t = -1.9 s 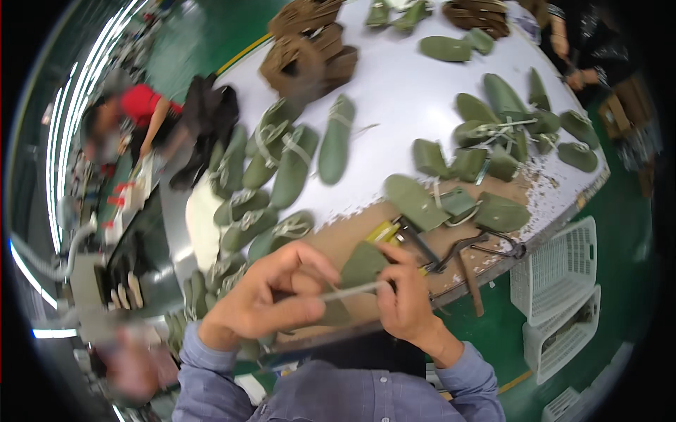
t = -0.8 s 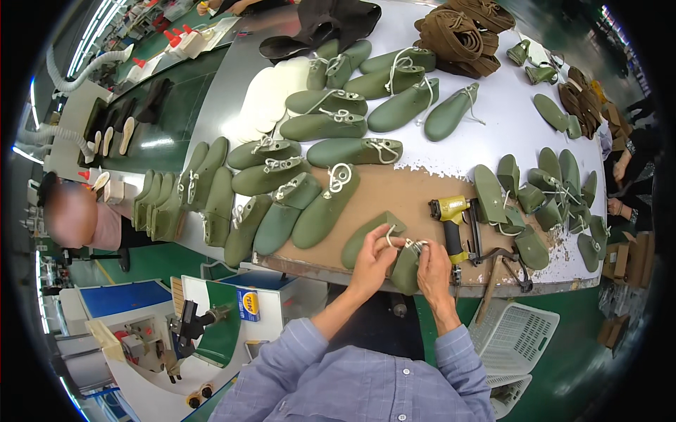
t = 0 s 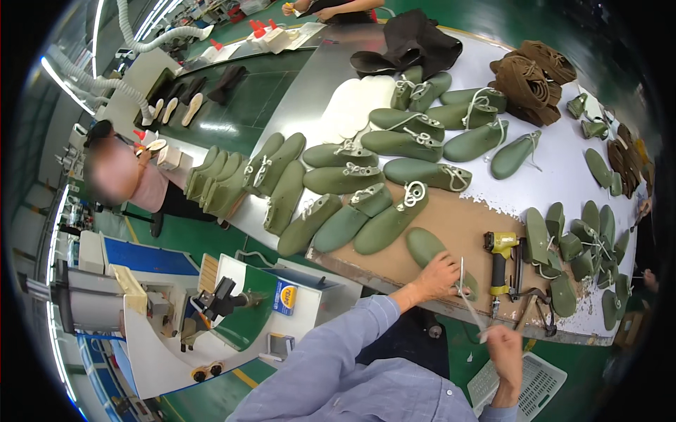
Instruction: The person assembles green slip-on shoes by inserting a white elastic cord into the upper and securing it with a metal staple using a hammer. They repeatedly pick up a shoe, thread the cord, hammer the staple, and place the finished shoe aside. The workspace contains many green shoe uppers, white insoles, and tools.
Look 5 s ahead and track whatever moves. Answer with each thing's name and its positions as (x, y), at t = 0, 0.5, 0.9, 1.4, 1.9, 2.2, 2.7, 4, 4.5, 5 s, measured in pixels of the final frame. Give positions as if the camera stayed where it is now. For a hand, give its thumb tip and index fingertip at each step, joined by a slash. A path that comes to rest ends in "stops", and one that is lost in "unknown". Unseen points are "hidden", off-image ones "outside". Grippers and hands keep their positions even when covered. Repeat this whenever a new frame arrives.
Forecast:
green shoe last with white cord: (437, 261) (424, 263) (422, 261) (426, 263) (428, 264) (430, 266) hidden (403, 309) (388, 315) (387, 314)
hammer with wooden handle: (527, 308) (527, 308) (527, 308) (527, 308) (527, 308) (527, 308) (530, 311) (446, 313) (458, 312) (452, 321)
left hand: (463, 292)/(461, 273) (442, 278)/(442, 256) (438, 275)/(442, 255) (444, 303)/(449, 295) (422, 329)/(427, 320) (414, 326)/(415, 324) (375, 317)/(375, 319) (414, 308)/(416, 317) stops
right hand: (485, 333)/(482, 332) (491, 308)/(485, 307) (471, 271)/(466, 268) (441, 300)/(427, 300) (433, 319)/(430, 319) (448, 327)/(447, 324) (520, 324)/(534, 311) (442, 328)/(443, 314) (447, 327)/(448, 318) (443, 330)/(442, 325)

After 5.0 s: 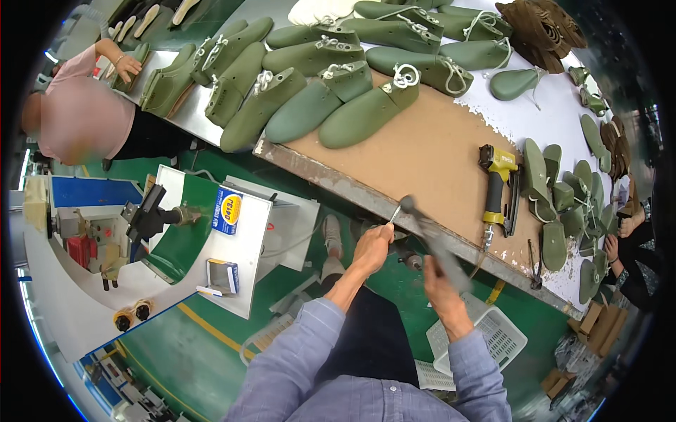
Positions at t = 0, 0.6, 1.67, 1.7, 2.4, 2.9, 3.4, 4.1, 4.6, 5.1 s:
green shoe last with white cord: (352, 237) (350, 236) hidden hidden (461, 165) (406, 166) (395, 162) (403, 165) stops
hammer with wooden handle: (436, 251) (433, 231) (446, 220) stops
left hand: (388, 225)/(385, 243) (386, 226)/(376, 236) (459, 292)/(446, 276) (494, 292)/(485, 264) (465, 187)/(469, 151) (426, 185)/(434, 158) (426, 184)/(432, 157) (429, 181)/(433, 154) stops
right hand: (427, 261)/(425, 255) (427, 249)/(429, 227) (535, 309)/(456, 260) (593, 317)/(512, 260) (531, 112)/(519, 111) (468, 182)/(470, 175) (450, 173)/(451, 171) (484, 150)/(487, 142) (450, 186)/(444, 185) (447, 169)/(447, 173)

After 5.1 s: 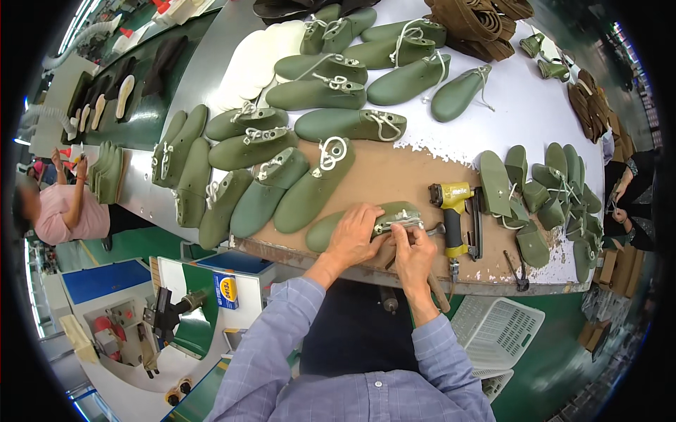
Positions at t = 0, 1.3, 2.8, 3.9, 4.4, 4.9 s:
green shoe last with white cord: (359, 227) (362, 224) (370, 166) stops
green shoe last with white cord: (495, 185) (495, 185) (497, 169) (533, 198) (350, 234) (342, 238)
hammer with wooden handle: (431, 270) (484, 246) (501, 277) stops
left hand: (383, 235)/(380, 212) (381, 238)/(379, 214) (372, 244)/(371, 222) (390, 294)/(377, 257) (351, 244)/(339, 206) (352, 244)/(355, 214)
right hand: (394, 228)/(397, 229) (461, 275)/(477, 251) (487, 202)/(489, 200) (528, 204)/(531, 205) (398, 233)/(408, 218) (363, 205)/(372, 196)

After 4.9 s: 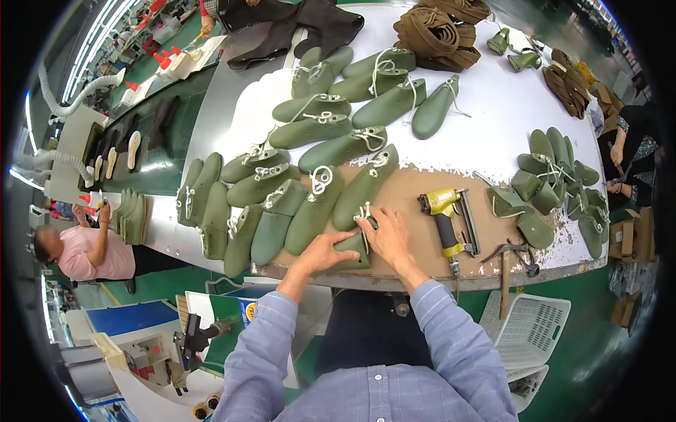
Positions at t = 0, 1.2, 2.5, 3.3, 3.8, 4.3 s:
green shoe last with white cord: (346, 251) (354, 258) (338, 256) (328, 311) hidden hidden
hammer with wooden handle: (506, 270) (506, 270) (506, 270) (507, 266) (451, 294) (403, 304)
left hand: (357, 257)/(357, 231) (391, 273)/(389, 250) (352, 269)/(344, 253) (327, 352)/(335, 351) (365, 298)/(371, 304) (364, 289)/(371, 299)
right hand: (362, 222)/(370, 213) (415, 245)/(400, 246) (427, 288)/(417, 288) (499, 282)/(511, 269) (449, 319)/(455, 298) (396, 322)/(394, 312)

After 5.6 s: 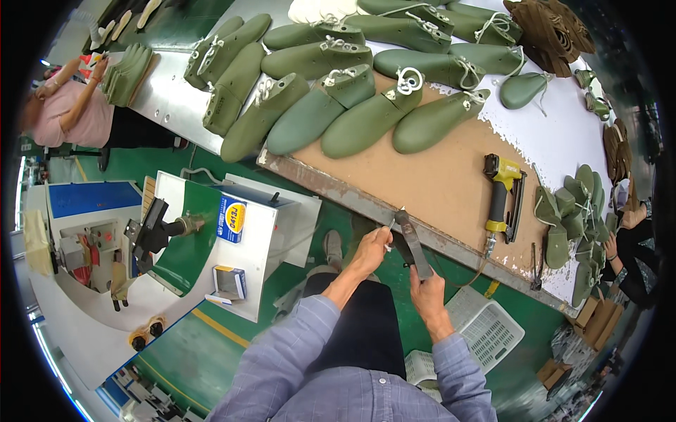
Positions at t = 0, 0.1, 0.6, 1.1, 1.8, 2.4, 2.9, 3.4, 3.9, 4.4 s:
green shoe last with white cord: hidden hidden hidden hidden hidden hidden hidden hidden (332, 228) (333, 248)
hammer with wooden handle: (415, 251) (423, 240) (432, 241) (419, 242) (422, 237) (404, 243) (403, 235) (428, 239) (424, 247) (398, 239)
left hand: (385, 229)/(388, 245) (384, 228)/(387, 244) (385, 227)/(382, 236) (383, 229)/(381, 236) (380, 226)/(374, 232) (380, 229)/(376, 236) (375, 224)/(376, 239) (375, 223)/(372, 236) stops
right hand: (416, 271)/(416, 259) (420, 267)/(421, 252) (421, 266)/(425, 255) (411, 268)/(420, 248) (416, 263)/(418, 249) (407, 264)/(409, 252) (402, 261)/(405, 251) (413, 264)/(416, 257) (404, 268)/(408, 257) (405, 265)/(405, 244)

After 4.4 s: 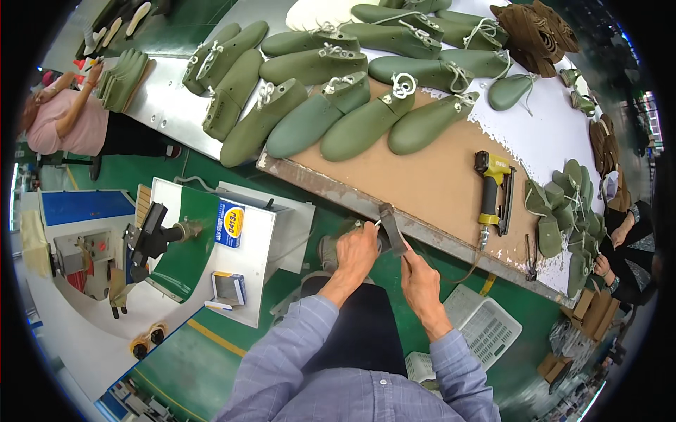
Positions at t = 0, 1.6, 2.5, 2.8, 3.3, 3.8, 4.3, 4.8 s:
green shoe last with white cord: (333, 249) hidden hidden hidden (410, 299) (419, 240) (383, 177) (359, 190)
hammer with wooden handle: (396, 236) (396, 241) (417, 243) (420, 227) (471, 187) stops
left hand: (376, 230)/(368, 235) (370, 222)/(366, 231) (368, 220)/(363, 237) (367, 219)/(361, 235) (395, 297)/(388, 302) (446, 252)/(448, 204) (398, 194)/(399, 166) (390, 204)/(388, 178)
right hand: (405, 261)/(404, 241) (401, 263)/(401, 247) (407, 266)/(409, 251) (418, 253)/(426, 235) (427, 302)/(387, 269) (561, 201)/(483, 191) (545, 158)/(515, 153) (413, 194)/(413, 189)

